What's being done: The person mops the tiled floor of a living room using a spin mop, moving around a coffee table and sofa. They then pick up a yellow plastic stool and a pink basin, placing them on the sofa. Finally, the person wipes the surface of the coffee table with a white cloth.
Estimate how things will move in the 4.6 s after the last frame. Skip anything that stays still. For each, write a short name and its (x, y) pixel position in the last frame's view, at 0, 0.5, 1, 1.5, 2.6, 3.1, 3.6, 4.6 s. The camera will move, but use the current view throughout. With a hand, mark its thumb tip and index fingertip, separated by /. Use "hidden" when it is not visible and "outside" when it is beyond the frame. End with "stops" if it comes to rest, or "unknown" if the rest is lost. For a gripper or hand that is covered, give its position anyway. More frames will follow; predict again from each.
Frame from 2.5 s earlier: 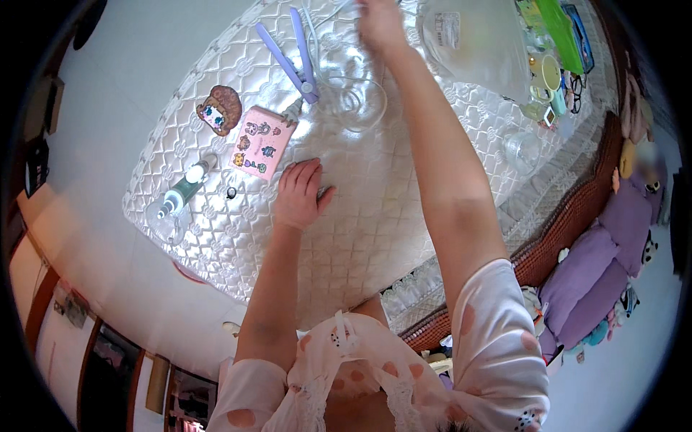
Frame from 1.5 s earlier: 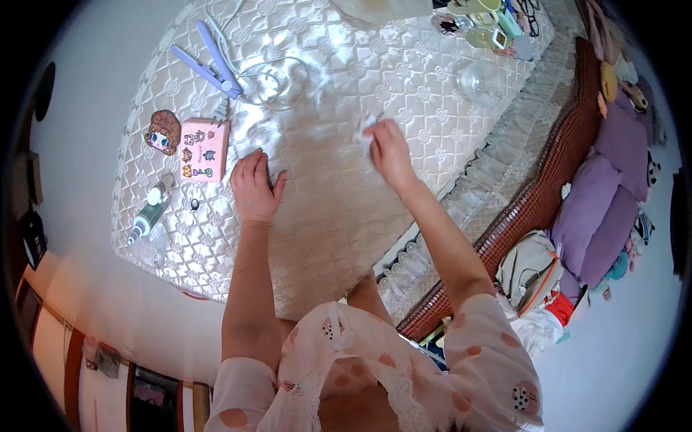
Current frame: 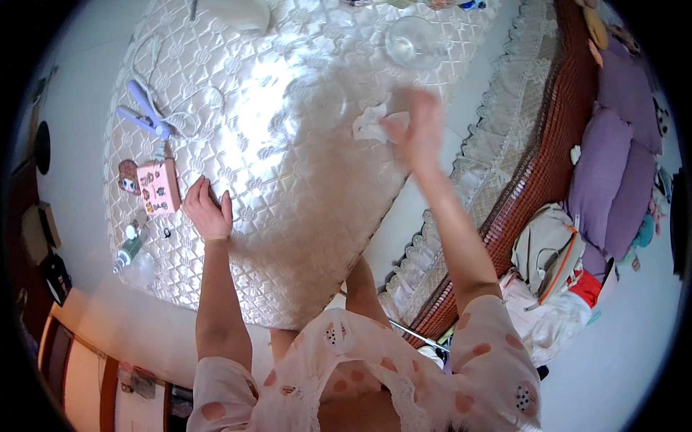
crumpled white tissue: (372, 123) (372, 123) (372, 123) (455, 45) (417, 53) (381, 54) (436, 37) (329, 224)
clear glass bowl with handle: (414, 43) (326, 75) (226, 90) (226, 90) (226, 90) (226, 90) (226, 90) hidden
right hand: (382, 119)/(407, 89) (316, 102)/(347, 41) (279, 112)/(293, 70) (459, 51)/(459, 45) (413, 62)/(412, 51) (385, 59)/(382, 53) (437, 47)/(436, 45) (345, 215)/(341, 209)

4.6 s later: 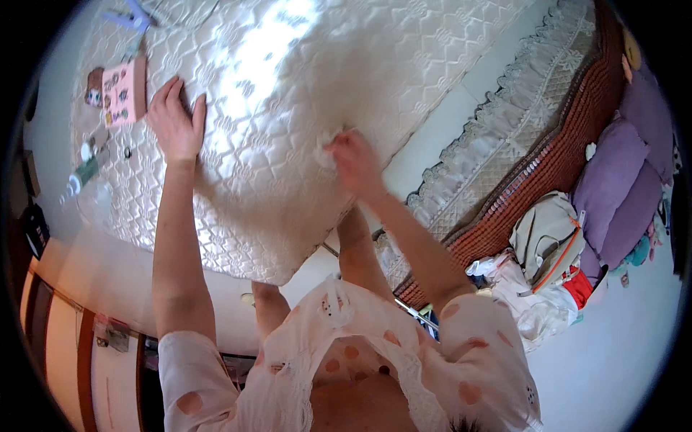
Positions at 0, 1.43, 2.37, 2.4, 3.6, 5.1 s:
crumpled white tissue: (328, 149) (270, 99) (198, 235) (197, 248) (270, 205) (267, 235)
pink waste bin with liner: hidden (198, 233) (222, 257) (222, 257) (229, 263) (230, 258)
left hand: (202, 94)/(182, 76) (208, 254)/(216, 252) (222, 281)/(220, 276) (221, 281)/(220, 276) (228, 287)/(226, 281) (228, 284)/(228, 279)
right hand: (348, 144)/(344, 136) (281, 97)/(283, 85) (211, 220)/(205, 218) (212, 232)/(205, 231) (283, 206)/(274, 199) (284, 238)/(280, 231)

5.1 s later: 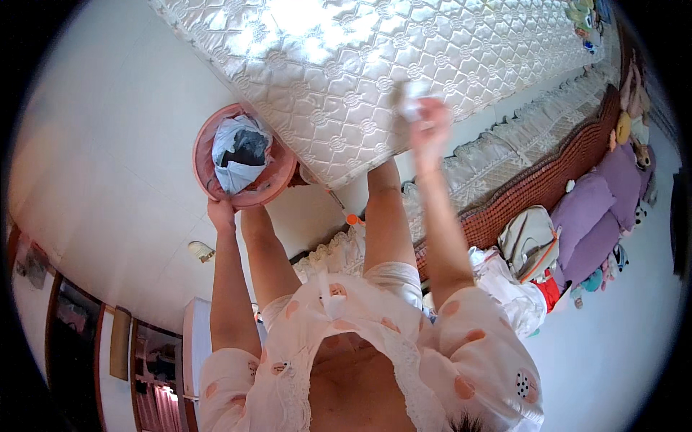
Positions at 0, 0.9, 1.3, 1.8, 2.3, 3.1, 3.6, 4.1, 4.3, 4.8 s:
crumpled white tissue: (411, 100) (437, 34) (442, 32) (429, 33) (427, 33) (425, 32) outside outside outside (311, 100)
pink waste bin with liner: (245, 154) (213, 122) (207, 104) (198, 88) stops
left hand: (223, 190)/(221, 186) (208, 153)/(212, 156) (210, 136)/(216, 139) (286, 31)/(276, 11) (239, 16)/(238, 19) outside (224, 62)/(225, 77) (227, 62)/(227, 78) (224, 68)/(227, 83) (223, 67)/(226, 84)
right hand: (410, 118)/(409, 109) (443, 39)/(445, 34) (442, 39)/(444, 31) (435, 39)/(438, 32) (432, 40)/(435, 33) (429, 39)/(434, 31) outside outside (408, 5)/outside (330, 91)/(327, 86)

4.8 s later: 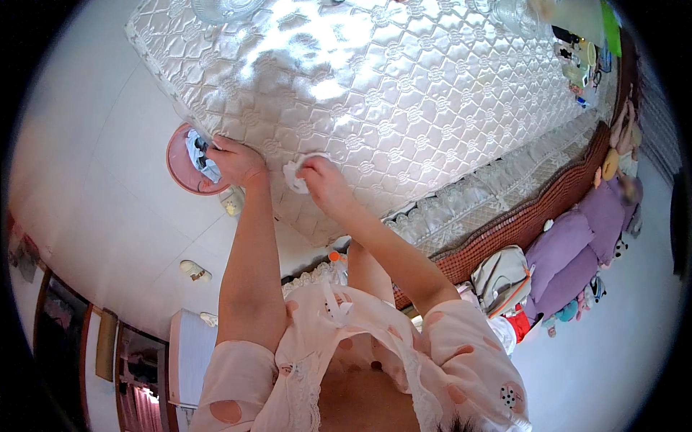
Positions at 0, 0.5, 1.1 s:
crumpled white tissue: (296, 174) (383, 119) (330, 170)
right hand: (314, 166)/(310, 161) (394, 123)/(386, 111) (339, 160)/(338, 153)

